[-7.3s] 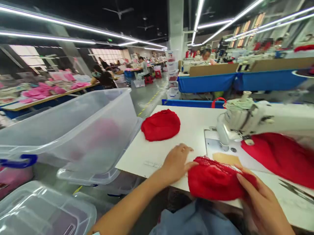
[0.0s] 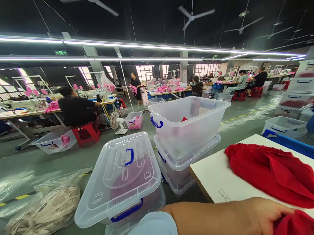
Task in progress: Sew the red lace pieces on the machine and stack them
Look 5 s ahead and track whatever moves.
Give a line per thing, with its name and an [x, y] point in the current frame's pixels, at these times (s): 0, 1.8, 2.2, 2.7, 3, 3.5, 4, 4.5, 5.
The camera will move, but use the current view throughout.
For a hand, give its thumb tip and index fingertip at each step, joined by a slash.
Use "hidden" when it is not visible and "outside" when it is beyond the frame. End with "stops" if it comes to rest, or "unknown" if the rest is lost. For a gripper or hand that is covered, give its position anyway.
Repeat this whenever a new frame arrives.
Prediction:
red lace fabric piece: [295, 225] outside outside outside outside outside outside hidden hidden
left hand: [306, 204]/[298, 200] outside outside outside outside [313, 203]/outside outside outside unknown

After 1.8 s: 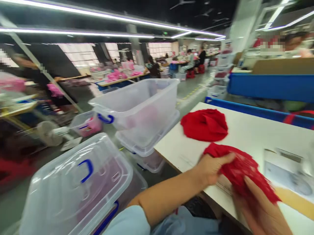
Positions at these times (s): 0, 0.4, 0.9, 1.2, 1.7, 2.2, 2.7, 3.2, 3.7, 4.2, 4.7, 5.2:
red lace fabric piece: [239, 170] [246, 171] [242, 179] [243, 166] [236, 169] [264, 187] [298, 217] outside outside outside outside outside
left hand: [245, 156]/[241, 155] [251, 154]/[244, 154] [236, 149]/[233, 152] [233, 143]/[234, 146] [225, 139]/[227, 144] [236, 154]/[240, 155] [269, 202]/[268, 182] outside [252, 183]/[252, 183] [300, 179]/outside outside outside
right hand: [249, 177]/[248, 171] [264, 180]/[254, 171] [244, 187]/[235, 190] [263, 185]/[255, 176] [245, 188]/[239, 194] [294, 222]/[280, 217] outside outside outside outside outside outside

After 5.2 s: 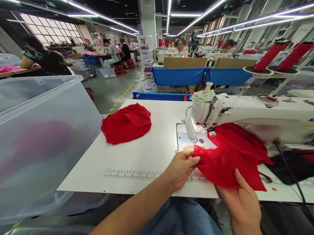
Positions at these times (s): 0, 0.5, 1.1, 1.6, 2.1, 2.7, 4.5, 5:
red lace fabric piece: [227, 167] [234, 170] [226, 165] [224, 166] [229, 173] [237, 176] hidden [222, 162]
left hand: [207, 156]/[208, 152] [200, 146]/[200, 149] [204, 154]/[202, 152] [204, 153]/[201, 152] [205, 153]/[203, 149] [254, 210]/[262, 206] [149, 134]/[149, 136] [128, 118]/[133, 120]
right hand: [234, 167]/[227, 156] [238, 170]/[233, 159] [238, 169]/[230, 159] [237, 169]/[230, 160] [239, 172]/[230, 162] [247, 181]/[238, 171] unknown

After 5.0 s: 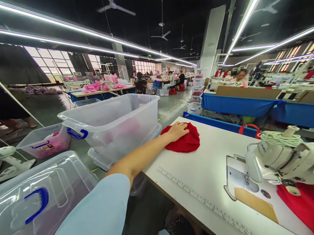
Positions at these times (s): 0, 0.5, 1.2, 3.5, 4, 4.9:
red lace fabric piece: [183, 138] [185, 160] [209, 203] [213, 211] [221, 208] [214, 201]
left hand: [184, 131]/[187, 134] [210, 142]/[203, 147] [214, 189]/[215, 188] [220, 190]/[228, 206] [214, 160]/[207, 171] [203, 160]/[201, 164]

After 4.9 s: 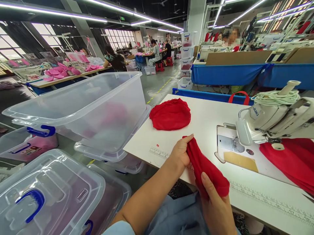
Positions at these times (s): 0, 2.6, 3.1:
red lace fabric piece: [205, 170] [210, 165] [232, 184]
left hand: [194, 135]/[192, 140] [194, 168]/[196, 171] [213, 155]/[207, 157]
right hand: [204, 172]/[204, 162] [209, 208]/[207, 185] [259, 181]/[246, 177]

